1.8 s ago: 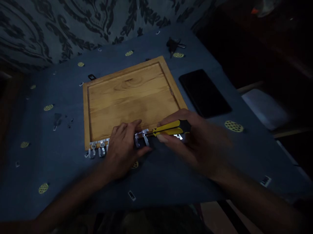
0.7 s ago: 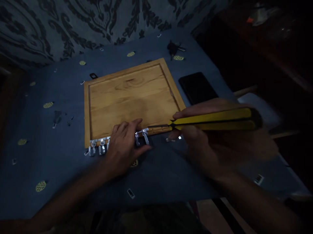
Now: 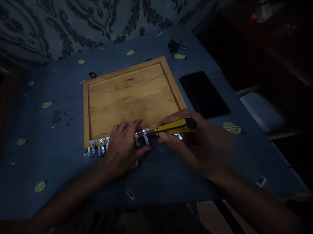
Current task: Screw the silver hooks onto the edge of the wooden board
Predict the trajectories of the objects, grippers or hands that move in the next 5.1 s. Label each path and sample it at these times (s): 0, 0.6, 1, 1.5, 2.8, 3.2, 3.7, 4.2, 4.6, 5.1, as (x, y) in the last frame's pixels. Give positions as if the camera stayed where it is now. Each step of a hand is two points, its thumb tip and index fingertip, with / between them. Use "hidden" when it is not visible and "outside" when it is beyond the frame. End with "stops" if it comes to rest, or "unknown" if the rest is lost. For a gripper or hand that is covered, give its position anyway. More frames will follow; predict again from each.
yellow and black screwdriver: (171, 127) (165, 128) (160, 129) (159, 130) (159, 136) (236, 118) (182, 134) (177, 135) (165, 141) (154, 130)
right hand: (157, 131)/(165, 133) (151, 134)/(153, 132) (147, 136)/(147, 131) (149, 139)/(147, 136) (144, 141)/(147, 136) (196, 120)/(196, 112) (165, 138)/(165, 129) (161, 137)/(162, 131) (153, 144)/(150, 138) (137, 132)/(153, 137)

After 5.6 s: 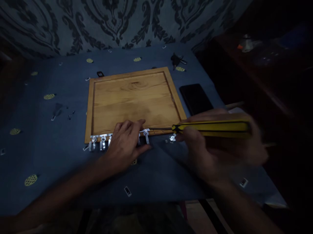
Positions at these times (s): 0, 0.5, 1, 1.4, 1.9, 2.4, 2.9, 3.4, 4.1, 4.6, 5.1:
yellow and black screwdriver: (203, 129) (188, 127) (176, 131) (166, 129) (165, 129) (168, 128) (186, 122) (186, 128) (185, 144) (184, 138) (194, 135)
left hand: (147, 144)/(146, 122) (147, 144)/(147, 122) (147, 144)/(146, 122) (147, 142)/(146, 123) (149, 144)/(146, 124) (148, 144)/(146, 124) (149, 147)/(146, 124) (105, 124)/(106, 116) (69, 136)/(72, 130) (67, 130)/(68, 126) (67, 139)/(68, 132)
right hand: (178, 125)/(188, 130) (170, 126)/(179, 126) (160, 131)/(167, 132) (154, 134)/(155, 128) (151, 134)/(151, 130) (154, 130)/(156, 128) (168, 124)/(169, 119) (169, 127)/(171, 124) (169, 139)/(172, 137) (174, 137)/(173, 133) unknown

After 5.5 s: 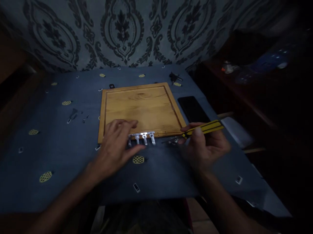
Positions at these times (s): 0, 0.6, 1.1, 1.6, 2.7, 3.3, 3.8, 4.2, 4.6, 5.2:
yellow and black screwdriver: (200, 129) (208, 130) (208, 131) (207, 131) (176, 117) (170, 120) (166, 117) (165, 118) (179, 114) (170, 119)
left hand: (142, 144)/(138, 123) (158, 149)/(157, 124) (154, 144)/(156, 124) (153, 144)/(155, 125) (154, 144)/(152, 123) (154, 144)/(152, 124) (155, 144)/(152, 125) (155, 144)/(152, 127) (155, 145)/(153, 124) (155, 145)/(152, 124)
right hand: (194, 128)/(190, 125) (199, 127)/(196, 126) (198, 128)/(195, 127) (199, 128)/(196, 126) (168, 117)/(169, 115) (159, 122)/(163, 121) (161, 119)/(158, 112) (152, 123)/(164, 124) (170, 113)/(171, 113) (161, 119)/(163, 120)

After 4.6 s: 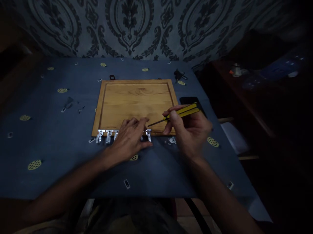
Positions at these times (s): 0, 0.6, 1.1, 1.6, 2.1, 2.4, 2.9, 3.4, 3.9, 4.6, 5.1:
yellow and black screwdriver: (179, 113) (169, 117) (165, 116) (172, 120) (169, 118) (167, 119) (164, 116) (185, 115) (169, 118) (166, 123) (165, 118)
right hand: (170, 111)/(170, 112) (159, 117)/(161, 118) (159, 118)/(158, 118) (164, 117)/(168, 120) (162, 119)/(166, 122) (158, 120)/(163, 122) (156, 120)/(157, 120) (169, 116)/(173, 115) (160, 120)/(165, 122) (158, 126)/(158, 125) (154, 122)/(159, 121)

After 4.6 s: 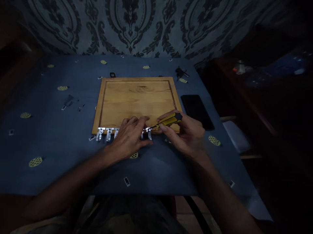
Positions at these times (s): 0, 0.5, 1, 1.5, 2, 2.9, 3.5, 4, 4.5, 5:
yellow and black screwdriver: (167, 121) (166, 116) (164, 117) (179, 112) (169, 115) (165, 120) (172, 118) (169, 117) (166, 118) (178, 118)
right hand: (159, 124)/(159, 123) (154, 119)/(160, 119) (151, 118)/(161, 126) (171, 113)/(171, 112) (163, 116)/(164, 116) (151, 122)/(164, 127) (161, 117)/(169, 121) (158, 118)/(164, 121) (153, 119)/(161, 125) (163, 116)/(165, 118)

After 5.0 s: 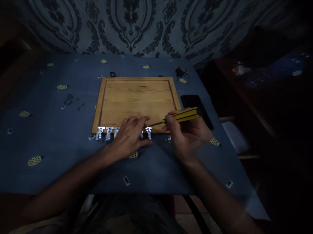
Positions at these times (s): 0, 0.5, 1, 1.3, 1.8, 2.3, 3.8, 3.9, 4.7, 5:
yellow and black screwdriver: (178, 117) (171, 116) (166, 117) (164, 116) (196, 113) (178, 121) (168, 118) (165, 119) (183, 114) (178, 115)
right hand: (163, 116)/(165, 117) (163, 116)/(162, 118) (153, 118)/(163, 124) (152, 115)/(162, 125) (174, 110)/(177, 115) (166, 121)/(169, 124) (157, 120)/(164, 126) (156, 119)/(166, 128) (172, 114)/(176, 121) (167, 116)/(171, 121)

